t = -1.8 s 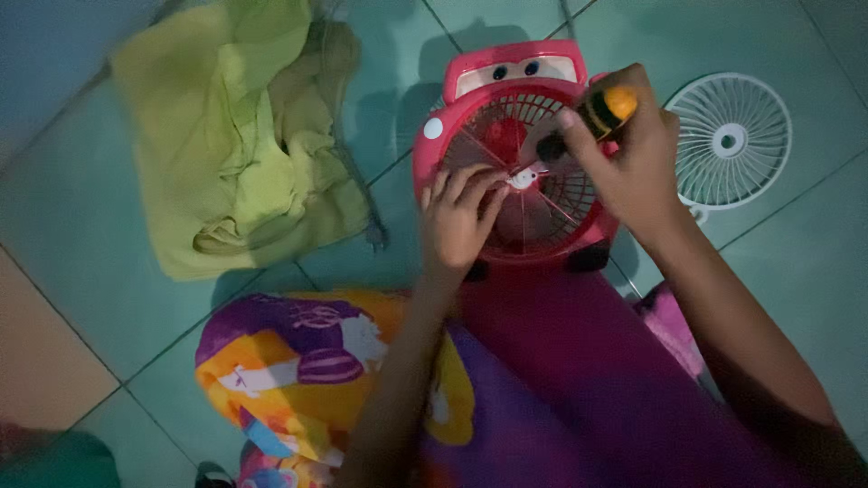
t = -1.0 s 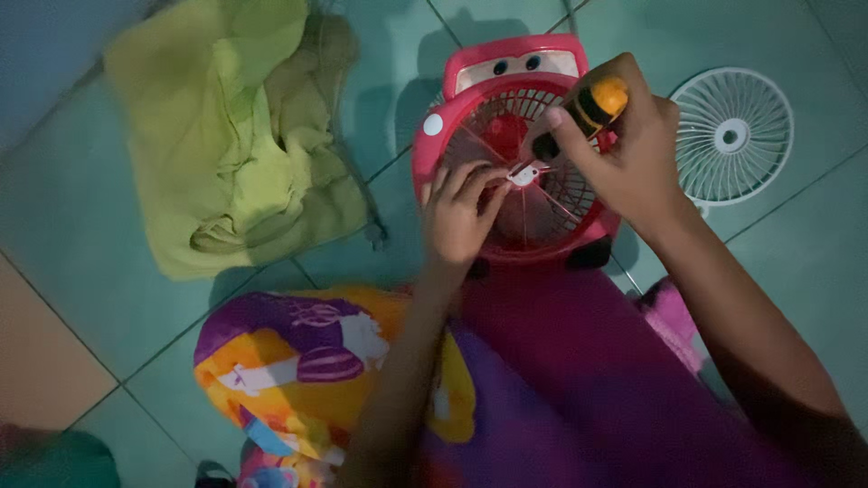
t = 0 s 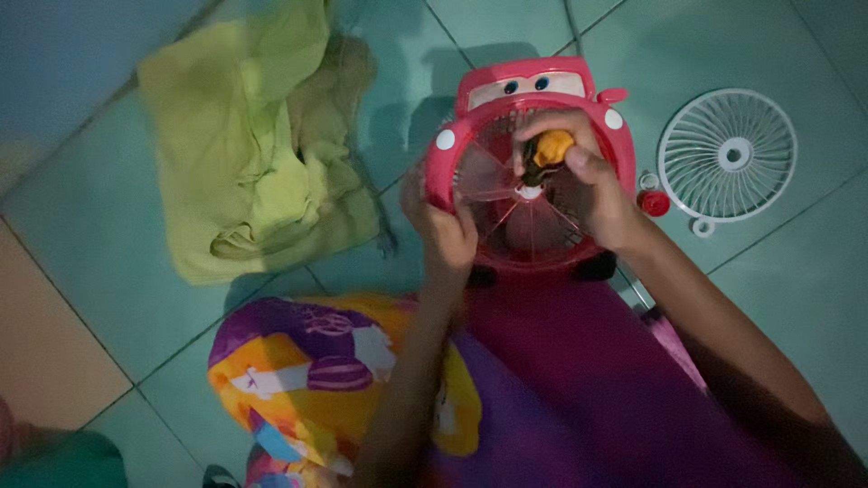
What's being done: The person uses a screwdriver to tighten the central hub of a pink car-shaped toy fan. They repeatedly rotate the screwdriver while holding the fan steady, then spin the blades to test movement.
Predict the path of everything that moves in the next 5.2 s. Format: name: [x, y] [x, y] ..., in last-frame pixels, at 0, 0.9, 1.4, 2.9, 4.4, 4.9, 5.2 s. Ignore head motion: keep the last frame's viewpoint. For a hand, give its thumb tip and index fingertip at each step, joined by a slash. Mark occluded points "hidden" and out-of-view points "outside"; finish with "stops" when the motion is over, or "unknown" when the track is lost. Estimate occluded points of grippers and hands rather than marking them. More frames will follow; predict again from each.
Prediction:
screwdriver with yellow and black handle: [545, 155] [551, 155] [560, 152] [545, 178] [554, 191] [549, 213] [551, 193]
left hand: [457, 193]/[420, 171] [453, 190]/[428, 162] [454, 192]/[427, 166] [455, 178]/[428, 150] [467, 186]/[440, 167] [462, 194]/[422, 170] [462, 188]/[438, 166]
right hand: [577, 148]/[529, 135] [550, 164]/[545, 133] [549, 169]/[550, 118] [554, 189]/[530, 168] [537, 206]/[560, 162] [572, 211]/[527, 186] [548, 202]/[539, 175]

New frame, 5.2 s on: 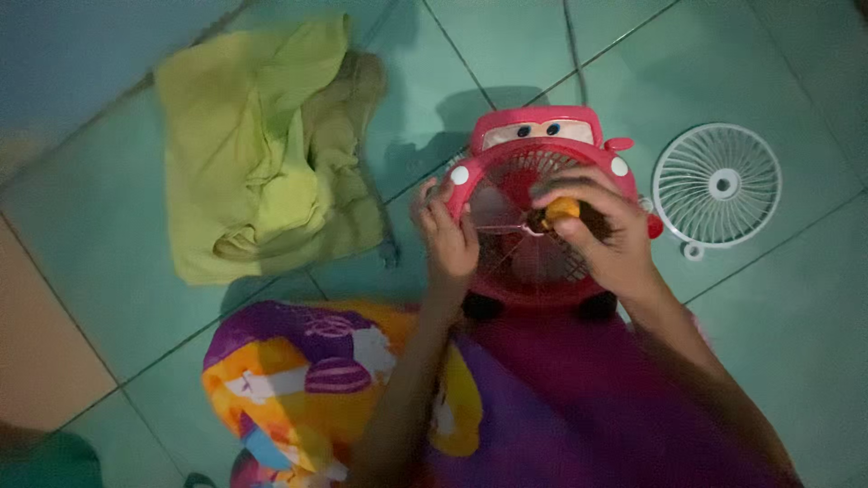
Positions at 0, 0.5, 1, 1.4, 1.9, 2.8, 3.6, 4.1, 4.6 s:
screwdriver with yellow and black handle: [555, 214] [578, 202] [575, 221] [550, 247] [555, 218] [580, 222] [573, 226] [562, 222] [578, 215]
right hand: [552, 223]/[544, 198] [571, 220]/[596, 165] [543, 231]/[583, 198] [561, 259]/[529, 237] [519, 229]/[561, 193] [549, 235]/[582, 188] [560, 249]/[579, 203] [576, 237]/[546, 214] [546, 228]/[565, 192]

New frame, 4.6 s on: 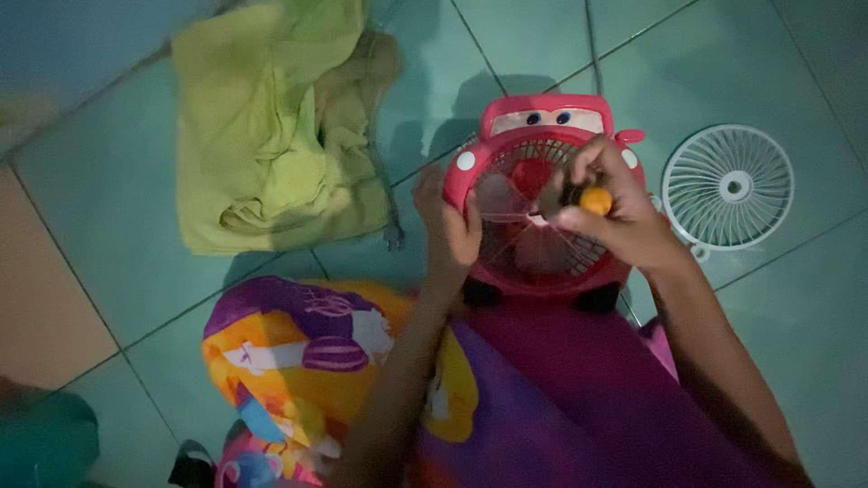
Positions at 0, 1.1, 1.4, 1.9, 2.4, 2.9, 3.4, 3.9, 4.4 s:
left hand: [471, 193]/[442, 167] [466, 194]/[445, 168] [470, 193]/[451, 165] [469, 191]/[449, 164] [468, 192]/[445, 168] [469, 190]/[443, 163] [470, 194]/[452, 164] [466, 192]/[443, 164] [385, 192]/[366, 161]
right hand: [550, 214]/[570, 179] [580, 208]/[565, 181] [565, 202]/[599, 180] [580, 204]/[568, 176] [620, 198]/[591, 164] [571, 216]/[612, 185] [572, 217]/[586, 182] [588, 200]/[560, 161] [568, 209]/[569, 178]

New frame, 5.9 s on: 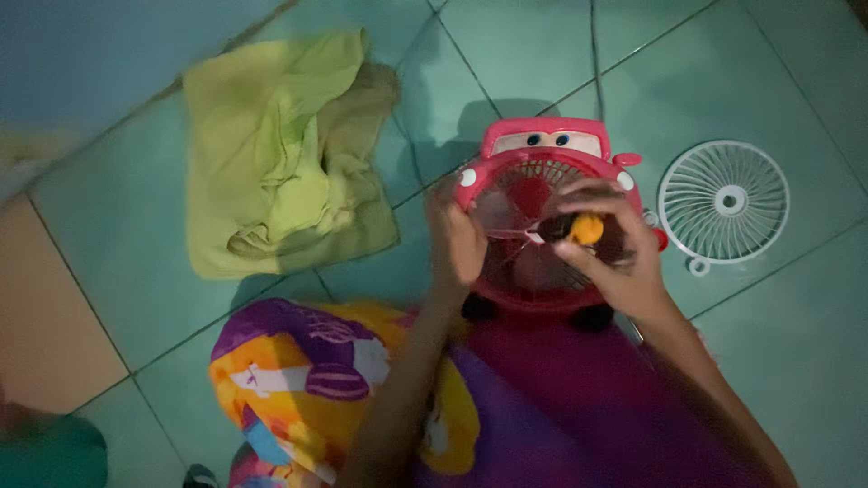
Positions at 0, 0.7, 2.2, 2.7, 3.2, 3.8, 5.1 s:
screwdriver with yellow and black handle: [571, 228] [579, 222] [575, 221] [576, 243] [559, 200] [543, 209] [564, 202]
left hand: [471, 203]/[458, 173] [474, 206]/[459, 175] [472, 207]/[455, 177] [475, 216]/[455, 182] [492, 223]/[454, 181] [500, 228]/[458, 184] [474, 217]/[454, 190]
right hand: [553, 245]/[566, 206] [615, 240]/[603, 209] [580, 239]/[577, 196] [553, 257]/[586, 222] [583, 219]/[557, 165] [554, 234]/[534, 147] [554, 218]/[593, 182]

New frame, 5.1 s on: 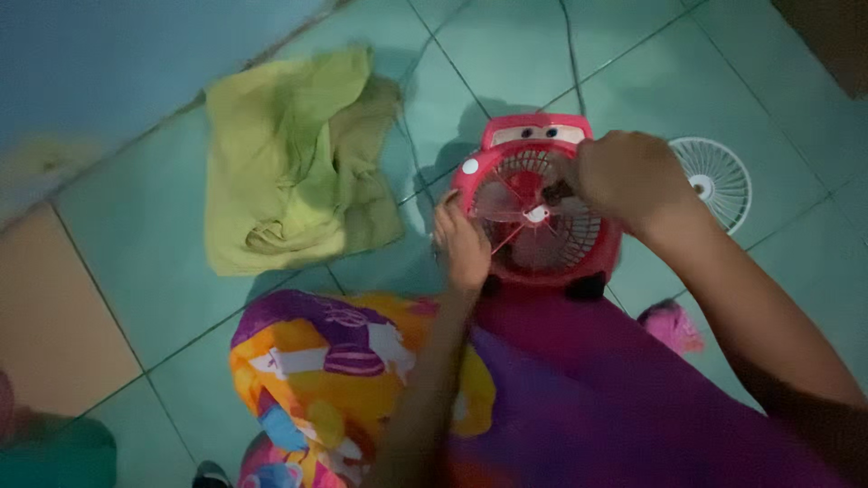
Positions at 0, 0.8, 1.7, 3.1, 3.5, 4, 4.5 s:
right hand: [552, 205]/[585, 173] [549, 182]/[587, 152] [558, 212]/[581, 153] [544, 175]/[579, 165] [577, 210]/[574, 175] [549, 181]/[596, 173] [591, 206]/[592, 172]

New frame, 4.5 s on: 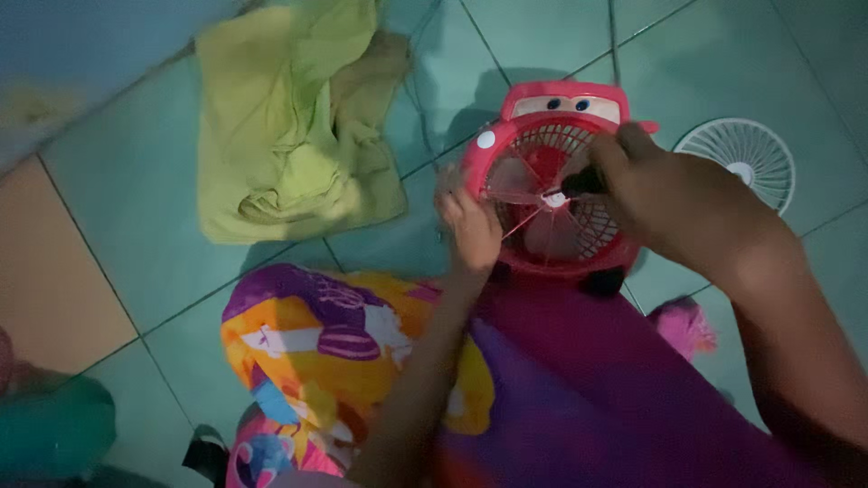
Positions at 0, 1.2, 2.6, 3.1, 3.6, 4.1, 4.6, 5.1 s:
right hand: [619, 199]/[623, 159] [570, 200]/[589, 163] [575, 195]/[634, 200] [605, 189]/[581, 140] [571, 202]/[611, 186] [582, 211]/[571, 145] [567, 199]/[613, 176] [591, 191]/[613, 143]

